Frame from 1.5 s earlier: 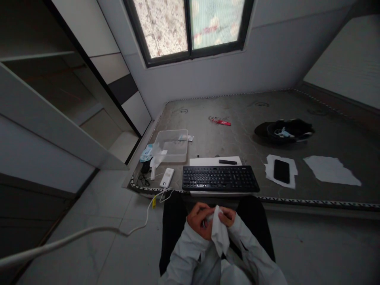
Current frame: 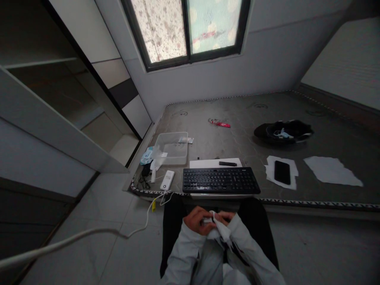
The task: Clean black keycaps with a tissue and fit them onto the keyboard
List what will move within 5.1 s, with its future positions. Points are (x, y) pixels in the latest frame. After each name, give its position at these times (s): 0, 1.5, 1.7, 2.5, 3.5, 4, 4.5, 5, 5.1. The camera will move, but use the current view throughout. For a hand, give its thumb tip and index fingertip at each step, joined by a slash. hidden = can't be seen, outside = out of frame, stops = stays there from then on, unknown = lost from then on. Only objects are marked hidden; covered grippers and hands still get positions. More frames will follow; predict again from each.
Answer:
white tissue: (220, 228) (225, 215) (222, 223) (216, 226) (219, 220) (216, 223) (213, 216) (208, 210) (208, 211)
black keycap: (212, 219) (213, 214) (214, 214) hidden (206, 211) (205, 207) (204, 205) (195, 186) (195, 184)
left hand: (218, 227)/(212, 217) (214, 218)/(212, 211) (214, 218)/(214, 212) (213, 221)/(215, 212) (206, 214)/(203, 210) (205, 212)/(202, 209) (203, 207)/(203, 204) (194, 187)/(194, 187) (195, 183)/(194, 183)
right hand: (214, 214)/(213, 224) (217, 213)/(214, 215) (216, 217)/(211, 218) (217, 214)/(211, 219) (222, 211)/(226, 211) (207, 210)/(206, 207) (206, 205)/(205, 205) (204, 200)/(202, 202) (204, 201)/(202, 203)

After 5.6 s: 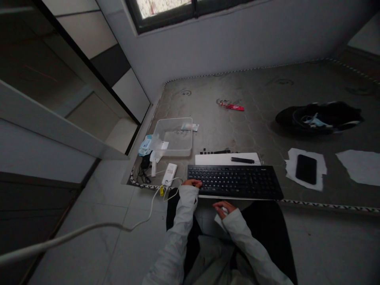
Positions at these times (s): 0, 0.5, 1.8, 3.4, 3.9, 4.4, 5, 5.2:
white tissue: (220, 219) (219, 218) hidden hidden hidden (253, 224) (248, 270) (254, 278)
left hand: (201, 183)/(200, 183) (201, 184)/(200, 183) (201, 179)/(197, 178) (206, 144)/(203, 143) unknown
right hand: (217, 207)/(214, 207) (217, 208)/(214, 208) (209, 194)/(201, 185) (220, 192)/(221, 186) unknown

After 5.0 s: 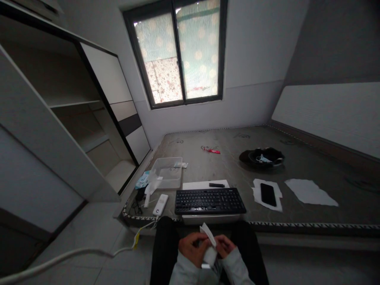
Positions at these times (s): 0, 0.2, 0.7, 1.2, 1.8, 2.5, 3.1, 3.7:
white tissue: (210, 243) (212, 245) (214, 240) (212, 238) (211, 236) (202, 234) (208, 230) (208, 226)
left hand: (209, 240)/(209, 239) (210, 241)/(213, 240) (211, 240)/(215, 233) (206, 231)/(206, 227) (208, 230)/(207, 231) (205, 229)/(197, 230) (204, 223)/(204, 229) (204, 220)/(209, 226)
right hand: (215, 241)/(211, 241) (215, 244)/(209, 238) (216, 235)/(213, 232) (214, 233)/(211, 233) (210, 228)/(215, 238) (207, 226)/(205, 235) (207, 227)/(208, 223) (206, 222)/(206, 226)

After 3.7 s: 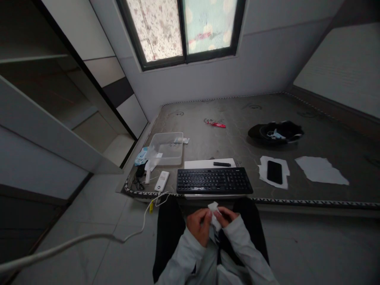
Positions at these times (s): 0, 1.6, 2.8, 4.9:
white tissue: (214, 215) (220, 217) (213, 227) (212, 229)
black keycap: hidden (210, 214) (186, 185) hidden
left hand: (211, 213)/(216, 217) (211, 217)/(209, 211) (185, 185)/(185, 184) (185, 185)/(183, 184)
right hand: (213, 213)/(211, 213) (225, 206)/(223, 212) (214, 213)/(217, 222) (213, 214)/(216, 224)

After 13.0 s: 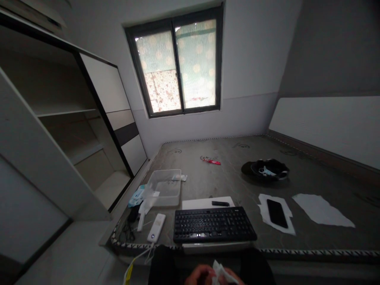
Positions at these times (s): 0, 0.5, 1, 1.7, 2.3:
white tissue: hidden (219, 280) (217, 272) (217, 282) outside
black keycap: hidden hidden (199, 254) (213, 269) (194, 254)

